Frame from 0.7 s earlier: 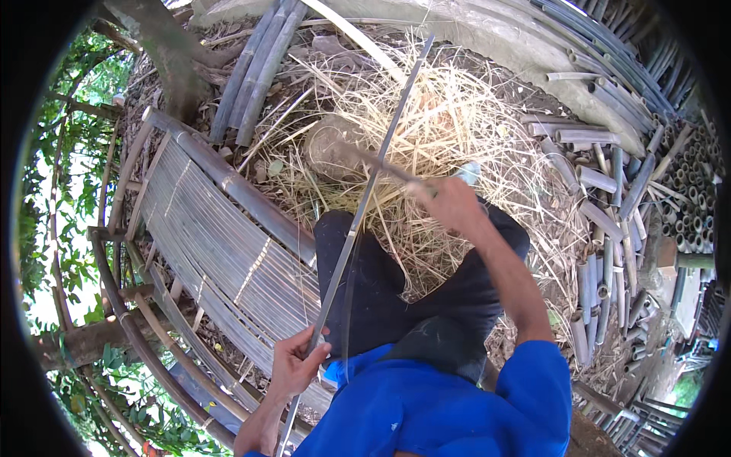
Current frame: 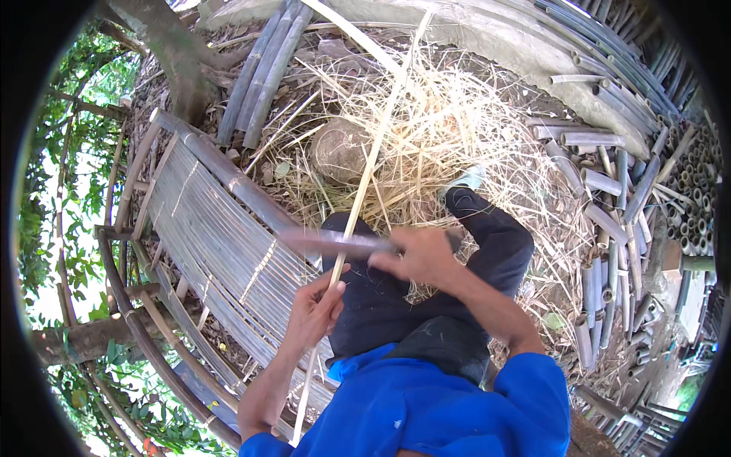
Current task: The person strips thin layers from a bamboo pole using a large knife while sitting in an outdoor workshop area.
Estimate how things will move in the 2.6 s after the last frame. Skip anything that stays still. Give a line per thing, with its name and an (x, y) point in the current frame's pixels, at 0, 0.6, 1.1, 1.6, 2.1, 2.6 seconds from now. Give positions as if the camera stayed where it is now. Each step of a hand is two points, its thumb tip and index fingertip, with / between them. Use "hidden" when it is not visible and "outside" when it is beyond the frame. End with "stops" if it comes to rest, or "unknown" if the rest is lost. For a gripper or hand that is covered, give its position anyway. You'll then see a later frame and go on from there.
long thin bamboo strip: (358, 206) (362, 230) (375, 235) (349, 208) (350, 217) (376, 224)
large knife: (358, 244) (452, 133) (476, 79) (353, 249) (379, 183) (478, 85)
left hand: (342, 287)/(348, 274) (320, 360)/(328, 355) (302, 370)/(314, 372) (332, 277)/(346, 271) (325, 315)/(338, 310) (305, 373)/(309, 366)
right hand: (379, 255)/(400, 241) (448, 137)/(468, 152) (483, 99)/(501, 121) (367, 258)/(397, 244) (398, 196)/(420, 193) (479, 103)/(489, 122)

